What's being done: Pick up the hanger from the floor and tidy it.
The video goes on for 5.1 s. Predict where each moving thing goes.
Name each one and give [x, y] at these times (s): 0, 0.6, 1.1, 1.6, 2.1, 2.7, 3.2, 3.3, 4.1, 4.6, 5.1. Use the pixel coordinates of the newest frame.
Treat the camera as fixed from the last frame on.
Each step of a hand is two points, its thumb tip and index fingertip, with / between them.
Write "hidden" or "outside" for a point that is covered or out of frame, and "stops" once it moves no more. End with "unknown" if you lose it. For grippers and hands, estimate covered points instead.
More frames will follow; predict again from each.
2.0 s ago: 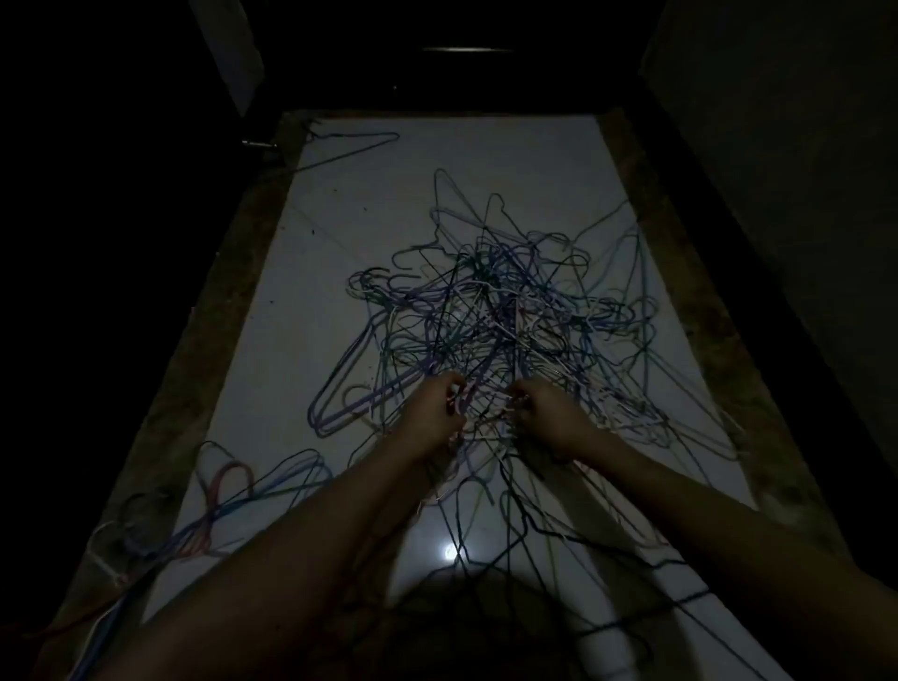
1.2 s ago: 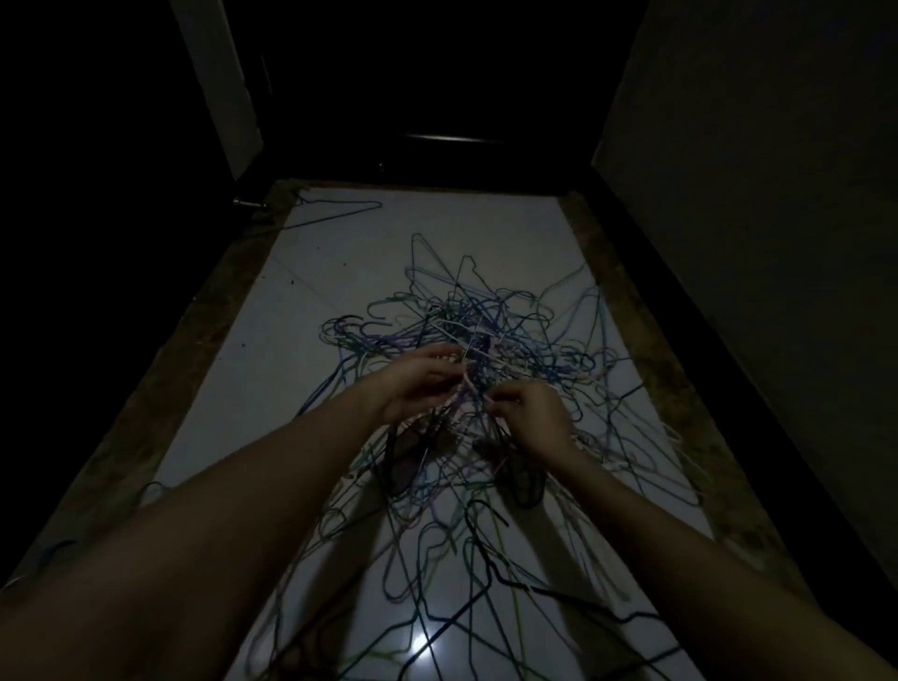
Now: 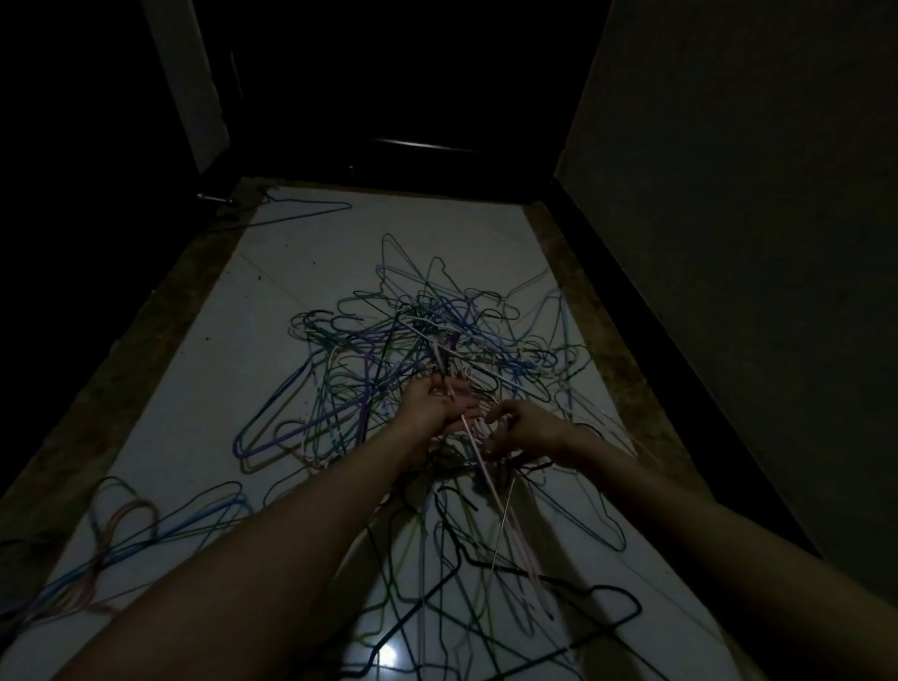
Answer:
pink plastic hanger: [473, 442] [439, 445] [382, 401] [404, 419] [419, 475] [428, 468] [492, 395] [515, 383] [515, 351] [560, 307] [490, 337]
thin silver wire hanger: hidden hidden [310, 435] [343, 424] [304, 443] [302, 438] [356, 406] [357, 389] [351, 308] [385, 336] [418, 340]
left hand: [466, 409]/[465, 395] [420, 436]/[431, 435] [389, 392]/[375, 353] [379, 387]/[377, 351] [332, 394]/[349, 382] [317, 377]/[333, 361] [357, 359]/[367, 343] [356, 343]/[365, 329] [353, 220]/[371, 223] [393, 273]/[406, 266] [437, 300]/[437, 282]
right hand: [488, 451]/[488, 424] [453, 405]/[441, 384] [360, 353]/[363, 338] [394, 343]/[373, 320] [406, 433]/[404, 423] [407, 432]/[402, 413] [460, 345]/[457, 341] [471, 318]/[466, 323] [501, 282]/[485, 288] [543, 252]/[532, 255] [491, 262]/[481, 262]

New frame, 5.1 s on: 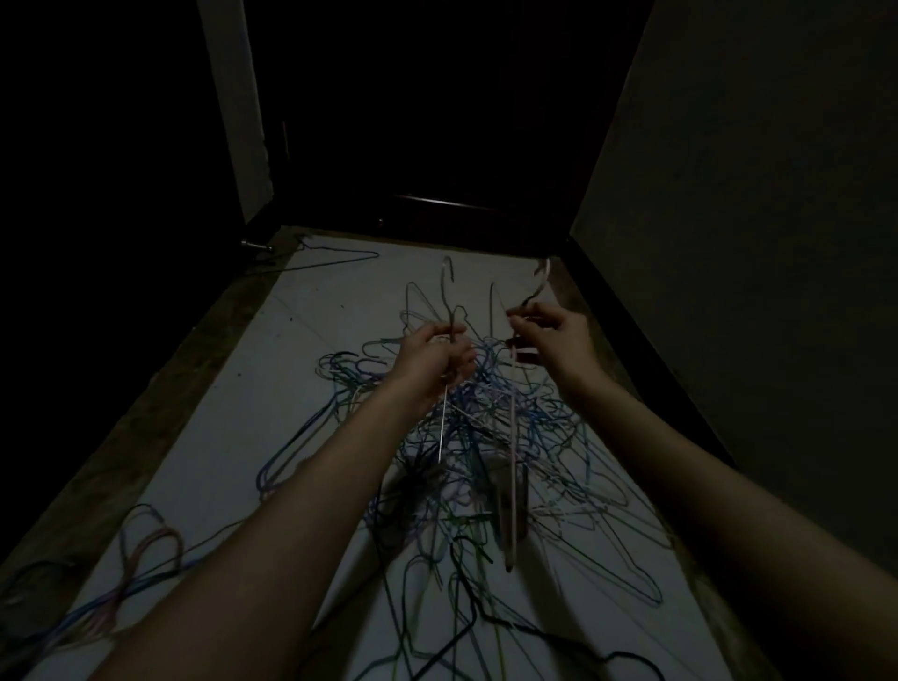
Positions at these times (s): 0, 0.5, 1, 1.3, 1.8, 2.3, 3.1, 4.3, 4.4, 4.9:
pink plastic hanger: [514, 386] [432, 400] [359, 431] [346, 434] [339, 412] [353, 411] [334, 459] [306, 472] [307, 473] [312, 467]
thin silver wire hanger: [446, 386] [421, 405] [349, 431] [336, 432] [329, 413] [346, 411] [339, 455] [318, 469] stops
left hand: [465, 350]/[466, 334] [429, 363]/[431, 343] [371, 384]/[372, 366] [359, 385]/[362, 366] [348, 367]/[358, 346] [367, 363]/[378, 342] [388, 418]/[385, 421] [369, 437]/[368, 428] [374, 437]/[369, 428] [382, 446]/[369, 425]
right hand: [516, 317]/[506, 317] [433, 346]/[429, 338] [432, 434]/[431, 427] [423, 452]/[422, 446] [431, 446]/[422, 447] [453, 483]/[442, 483] [430, 487]/[423, 484] [430, 491]/[422, 493] [432, 492]/[423, 493] [416, 488]/[404, 488]

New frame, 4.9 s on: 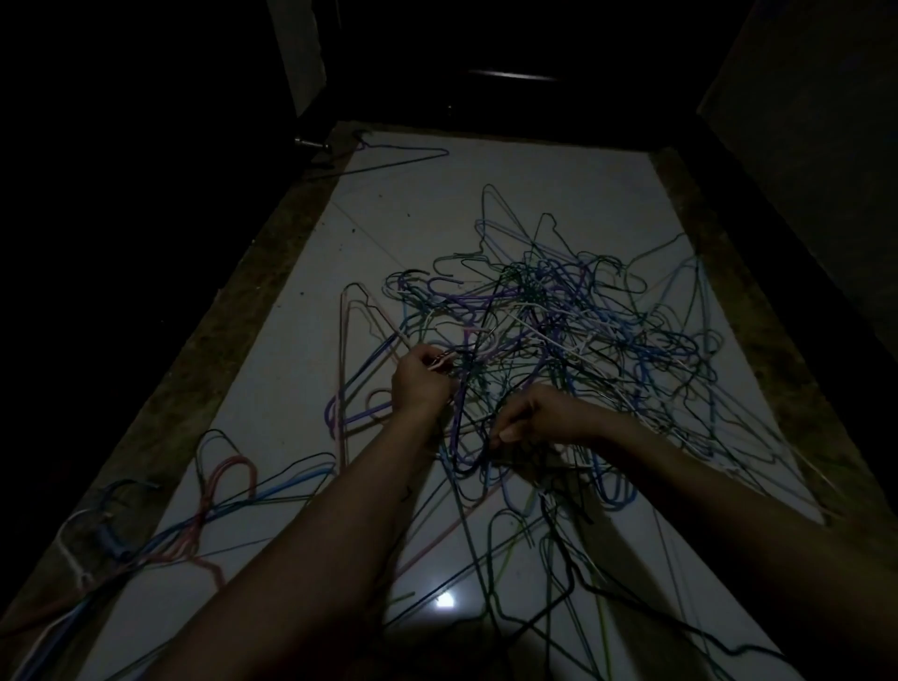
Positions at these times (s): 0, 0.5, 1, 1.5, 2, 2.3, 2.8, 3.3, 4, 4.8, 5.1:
pink plastic hanger: [382, 404] [386, 396] [384, 395] [370, 397] [349, 387] [336, 376] [306, 383] [354, 334] [507, 360] [553, 377] [563, 375]
thin silver wire hanger: [390, 402] [393, 396] [390, 392] [375, 394] [343, 385] [326, 372] [301, 378] [339, 334] [498, 360] [545, 376] [556, 374]
dark blue wire hanger: hidden [470, 452] [478, 438] [454, 428] [416, 423] [445, 403] [456, 389] [470, 349] [533, 361] [556, 377] [568, 375]
left hand: [460, 383]/[446, 359] [451, 379]/[449, 358] [453, 373]/[453, 352] [418, 369]/[427, 355] [355, 365]/[375, 349] [360, 313]/[350, 302] [309, 316]/[327, 311] [356, 258]/[378, 256] [532, 311]/[529, 283] [564, 327]/[574, 315] [570, 321]/[585, 315]
right hand: [503, 435]/[487, 434] [473, 425]/[472, 427] [495, 404]/[503, 429] [471, 403]/[483, 420] [411, 387]/[420, 402] [409, 360]/[420, 377] [445, 354]/[454, 369] [479, 302]/[480, 319] [538, 283]/[535, 278] [644, 385]/[640, 379] [647, 410]/[653, 390]

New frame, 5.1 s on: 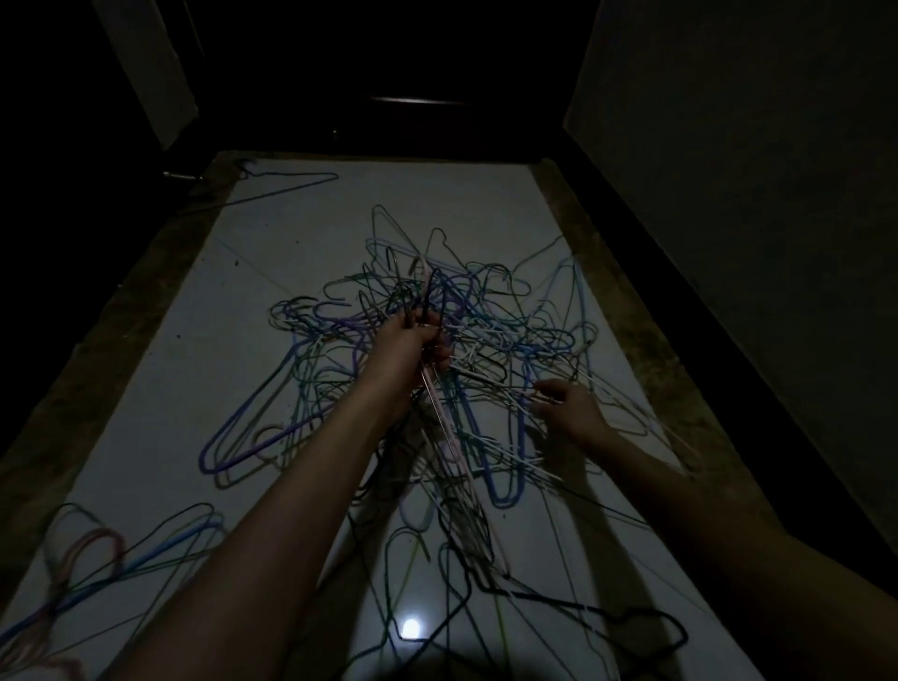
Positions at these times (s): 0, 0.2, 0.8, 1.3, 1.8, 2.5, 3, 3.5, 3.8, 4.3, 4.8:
pink plastic hanger: [429, 386] [433, 385] [439, 388] [421, 388] [404, 399] [400, 394] [375, 387] [414, 372] [392, 374] [408, 361] [428, 351]
thin silver wire hanger: [422, 386] [427, 385] [433, 388] [415, 388] [398, 398] [393, 394] [365, 387] [398, 373] [379, 374] [399, 361] [418, 351]
dark blue wire hanger: [434, 386] [437, 385] [443, 388] [425, 388] [409, 399] [405, 394] [380, 387] [416, 372] [395, 374] [412, 361] [431, 351]
black wire hanger: hidden hidden hidden hidden [592, 487] [611, 445] [545, 393] [437, 373] [401, 374] [416, 362] [435, 351]
left hand: [431, 333]/[439, 326] [435, 329]/[443, 322] [446, 335]/[454, 323] [432, 326]/[444, 320] [420, 323]/[434, 324] [417, 317]/[430, 314] [389, 319]/[411, 298] [429, 328]/[426, 286] [401, 314]/[406, 284] [429, 298]/[433, 280] [444, 291]/[452, 267]
right hand: [527, 406]/[534, 385] [525, 402]/[532, 377] [537, 396]/[538, 389] [553, 412]/[549, 391] [557, 451]/[560, 435] [611, 384]/[589, 376] [515, 330]/[495, 302] [433, 309]/[398, 266] [481, 308]/[443, 289] [545, 375]/[533, 362] [534, 375]/[532, 361]

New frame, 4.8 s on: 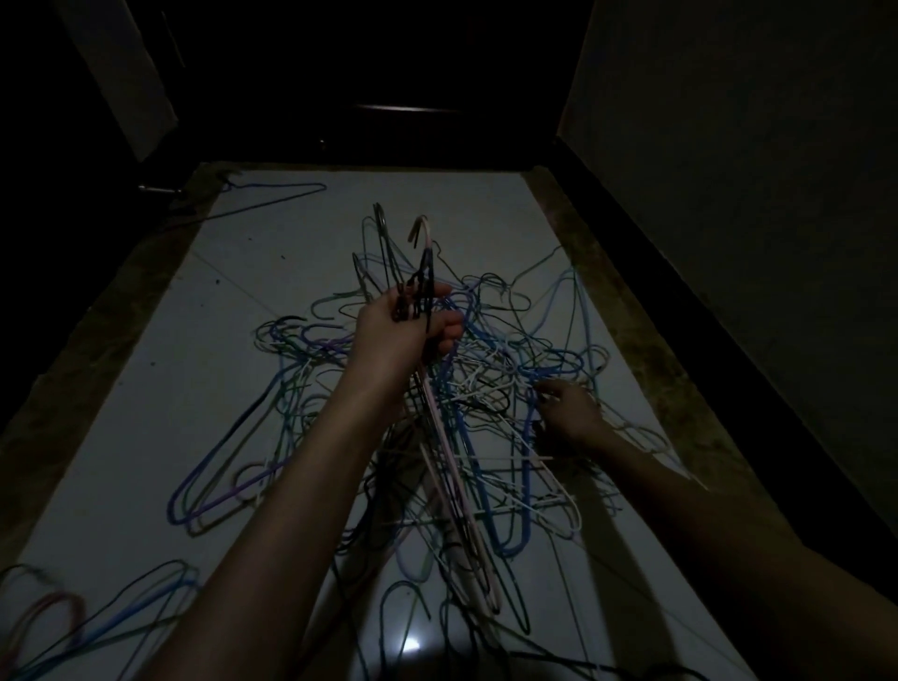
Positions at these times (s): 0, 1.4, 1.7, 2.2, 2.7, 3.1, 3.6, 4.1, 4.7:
pink plastic hanger: [427, 386] [389, 413] [358, 419] [371, 398] [407, 419] [409, 420] [425, 422] [417, 411] [396, 408]
thin silver wire hanger: [415, 386] [377, 414] [348, 419] [356, 399] [395, 420] [400, 421] [412, 423] [407, 411] [385, 408]
dark blue wire hanger: [431, 386] [394, 413] [364, 419] [377, 398] [412, 419] [416, 419] [431, 422] [422, 411] [401, 408]
black wire hanger: [435, 386] [398, 413] [368, 418] [382, 398] [416, 419] [420, 419] [435, 422] [427, 411] [406, 408]
white hanger: [512, 452] [550, 510] [563, 518] [565, 489] [578, 422] [446, 421] [446, 419] [434, 406] [414, 403]
left hand: [443, 318]/[452, 292] [417, 325]/[431, 302] [397, 331]/[409, 307] [399, 301]/[411, 281] [429, 337]/[449, 313] [431, 348]/[438, 302] [436, 350]/[447, 323] [425, 342]/[421, 325] [396, 333]/[402, 319]
right hand: [540, 399]/[536, 383] [539, 484]/[530, 494] [514, 475]/[518, 484] [540, 403]/[535, 435] [549, 338]/[536, 346] [449, 334]/[445, 323] [463, 328]/[462, 326] [514, 410]/[530, 389] [507, 379]/[505, 386]

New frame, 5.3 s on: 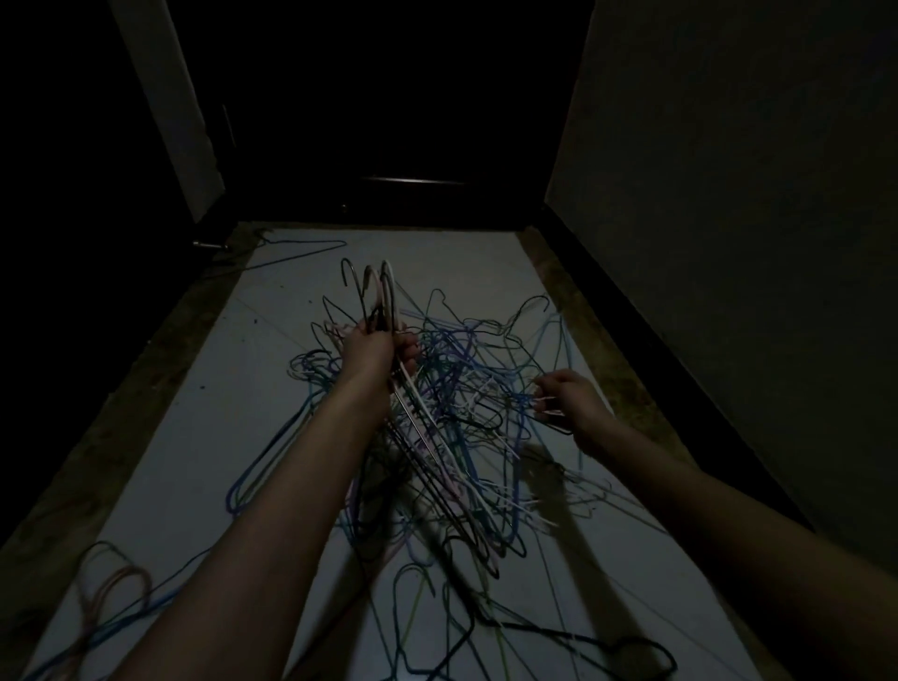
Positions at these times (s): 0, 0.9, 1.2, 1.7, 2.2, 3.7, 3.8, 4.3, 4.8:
pink plastic hanger: [396, 400] [318, 409] [360, 401] [378, 392] [359, 398] [374, 435] [374, 438] [372, 429] [348, 428]
thin silver wire hanger: [386, 400] [302, 410] [347, 402] [363, 394] [347, 400] [366, 435] [366, 439] [364, 429] [342, 428]
dark blue wire hanger: [400, 400] [321, 408] [364, 401] [381, 392] [362, 398] [377, 434] [377, 438] [375, 429] [352, 428]
black wire hanger: [403, 400] [325, 408] [367, 400] [384, 391] [365, 397] [380, 434] [380, 438] [378, 428] [355, 428]
white hanger: [413, 396] [331, 403] [373, 395] [390, 386] [374, 393] [387, 431] [385, 434] [383, 426] [360, 426]
gray wire hanger: [512, 386] [437, 347] [412, 331] [391, 365] [378, 388] [391, 431] [389, 434] [387, 426] [364, 425]
left hand: [392, 336]/[400, 330] [305, 350]/[316, 339] [352, 346]/[356, 329] [373, 328]/[362, 305] [362, 332]/[352, 317] [384, 378]/[377, 352] [386, 378]/[379, 358] [379, 370]/[377, 357] [367, 371]/[363, 360]
right hand: [542, 382]/[536, 383] [508, 363]/[502, 371] [496, 349]/[478, 347] [474, 384]/[458, 379] [427, 435]/[412, 425] [417, 416]/[406, 410] [412, 414]/[402, 406] [424, 424]/[422, 423] [407, 453]/[419, 440]

